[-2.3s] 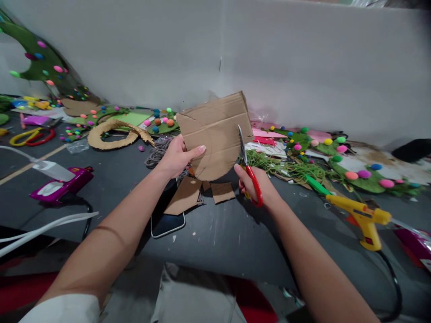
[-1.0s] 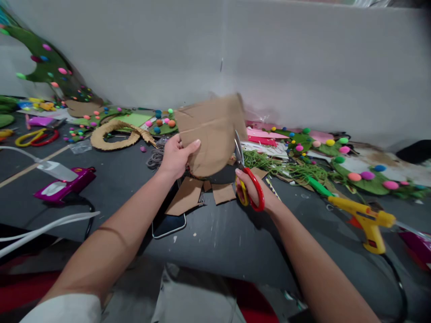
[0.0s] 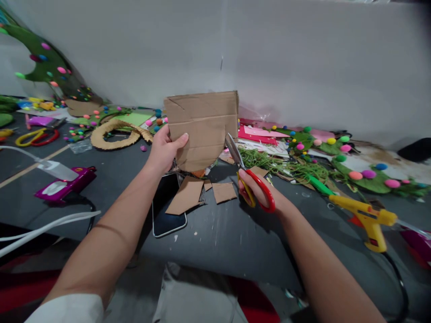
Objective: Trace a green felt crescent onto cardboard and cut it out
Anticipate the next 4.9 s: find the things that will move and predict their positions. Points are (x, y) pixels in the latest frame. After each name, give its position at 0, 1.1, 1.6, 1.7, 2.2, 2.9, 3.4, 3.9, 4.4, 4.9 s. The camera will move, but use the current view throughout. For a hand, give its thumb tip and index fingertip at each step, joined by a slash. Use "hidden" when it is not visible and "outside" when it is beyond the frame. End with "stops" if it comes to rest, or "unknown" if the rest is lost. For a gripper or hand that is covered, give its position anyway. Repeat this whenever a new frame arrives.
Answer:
large brown cardboard piece: (202, 128) (217, 141) (216, 140) (215, 138) (215, 138) (215, 138) (215, 137) (182, 118) (199, 130) (202, 135)
left hand: (194, 136)/(186, 127) (206, 144)/(201, 136) (205, 143)/(201, 136) (205, 143)/(200, 136) (204, 141)/(200, 134) (204, 142)/(199, 134) (203, 141)/(200, 134) (179, 126)/(171, 123) (187, 131)/(181, 122) (189, 131)/(185, 127)

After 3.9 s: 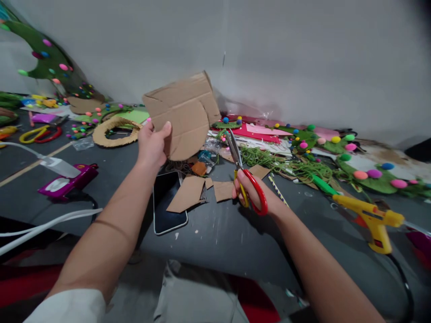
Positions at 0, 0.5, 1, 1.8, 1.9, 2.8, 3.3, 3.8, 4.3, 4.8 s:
large brown cardboard piece: (183, 115) (200, 127) (203, 132) (200, 128) (202, 128) (221, 143) (221, 143) (217, 143) (203, 130) (213, 135)
left hand: (180, 124)/(172, 121) (188, 128)/(182, 119) (190, 128)/(186, 124) (187, 125)/(183, 121) (190, 127)/(185, 123) (208, 142)/(204, 134) (209, 142)/(205, 136) (205, 140)/(202, 135) (190, 128)/(183, 124) (198, 136)/(193, 127)

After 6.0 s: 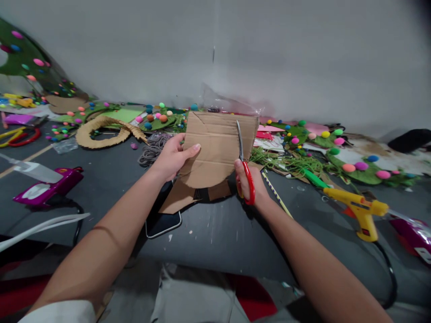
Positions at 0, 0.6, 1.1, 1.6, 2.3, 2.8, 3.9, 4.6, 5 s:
large brown cardboard piece: (216, 148) (215, 147) (211, 147) (210, 146) (214, 157) (216, 159) (207, 141) stops
left hand: (204, 146)/(200, 138) (203, 146)/(197, 137) (201, 144)/(196, 137) (198, 143)/(194, 136) (206, 151)/(202, 144) (208, 153)/(204, 146) (198, 138)/(192, 131) (196, 138)/(193, 132) (194, 136)/(191, 130)
right hand: (235, 160)/(240, 181) (240, 158)/(235, 181) (249, 157)/(232, 182) (256, 151)/(237, 185) (253, 150)/(238, 178) (241, 157)/(244, 181) (234, 167)/(235, 183) (233, 165)/(247, 184) (233, 165)/(250, 182)

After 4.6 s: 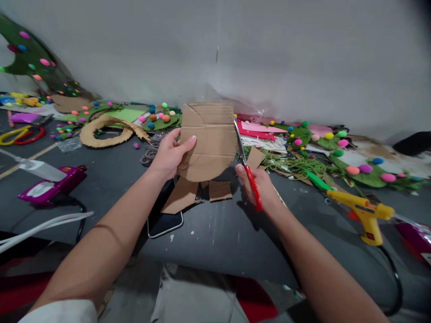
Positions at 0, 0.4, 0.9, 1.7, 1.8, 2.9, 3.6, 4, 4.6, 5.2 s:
right hand: (235, 166)/(249, 185) (236, 165)/(252, 183) (240, 164)/(242, 183) (237, 166)/(240, 185) (237, 166)/(241, 185) (236, 165)/(246, 187) (239, 164)/(243, 184) (239, 166)/(242, 186) stops

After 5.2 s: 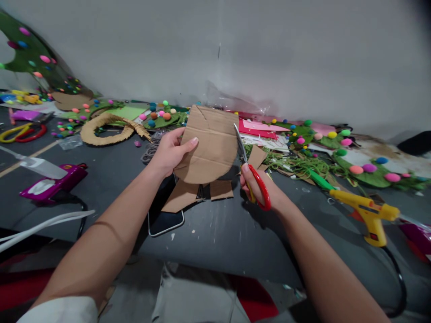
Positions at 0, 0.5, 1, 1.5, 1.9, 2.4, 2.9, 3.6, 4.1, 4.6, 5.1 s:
large brown cardboard piece: (209, 145) (208, 146) (208, 148) (209, 150) (208, 150) (209, 153) (209, 153) (207, 155) (207, 159) (207, 169) (205, 157)
left hand: (202, 141)/(200, 133) (203, 142)/(200, 135) (203, 144)/(200, 136) (205, 146)/(202, 137) (204, 145)/(202, 138) (206, 149)/(205, 139) (206, 149)/(205, 139) (205, 151)/(205, 141) (206, 155)/(207, 142) (209, 165)/(213, 152) (203, 153)/(205, 141)
right hand: (240, 164)/(243, 186) (238, 163)/(251, 186) (237, 165)/(247, 185) (238, 165)/(246, 185) (236, 165)/(251, 185) (239, 164)/(247, 185) (239, 166)/(253, 185) (240, 166)/(257, 185) (243, 164)/(254, 185) (246, 162)/(256, 182) (245, 170)/(254, 187)

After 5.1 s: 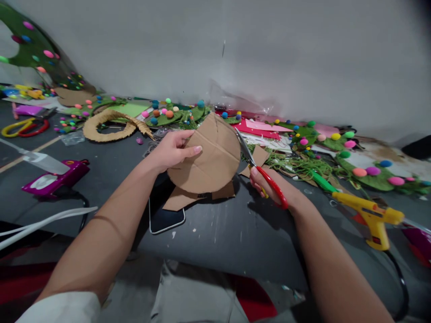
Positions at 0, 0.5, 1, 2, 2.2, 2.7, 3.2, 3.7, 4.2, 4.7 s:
left hand: (206, 151)/(208, 140) (209, 151)/(209, 139) (209, 151)/(210, 139) (209, 155)/(212, 144) (210, 155)/(212, 145) (209, 154)/(211, 142) (210, 153)/(211, 143) (208, 152)/(210, 141) (207, 151)/(209, 140) (210, 157)/(213, 146)

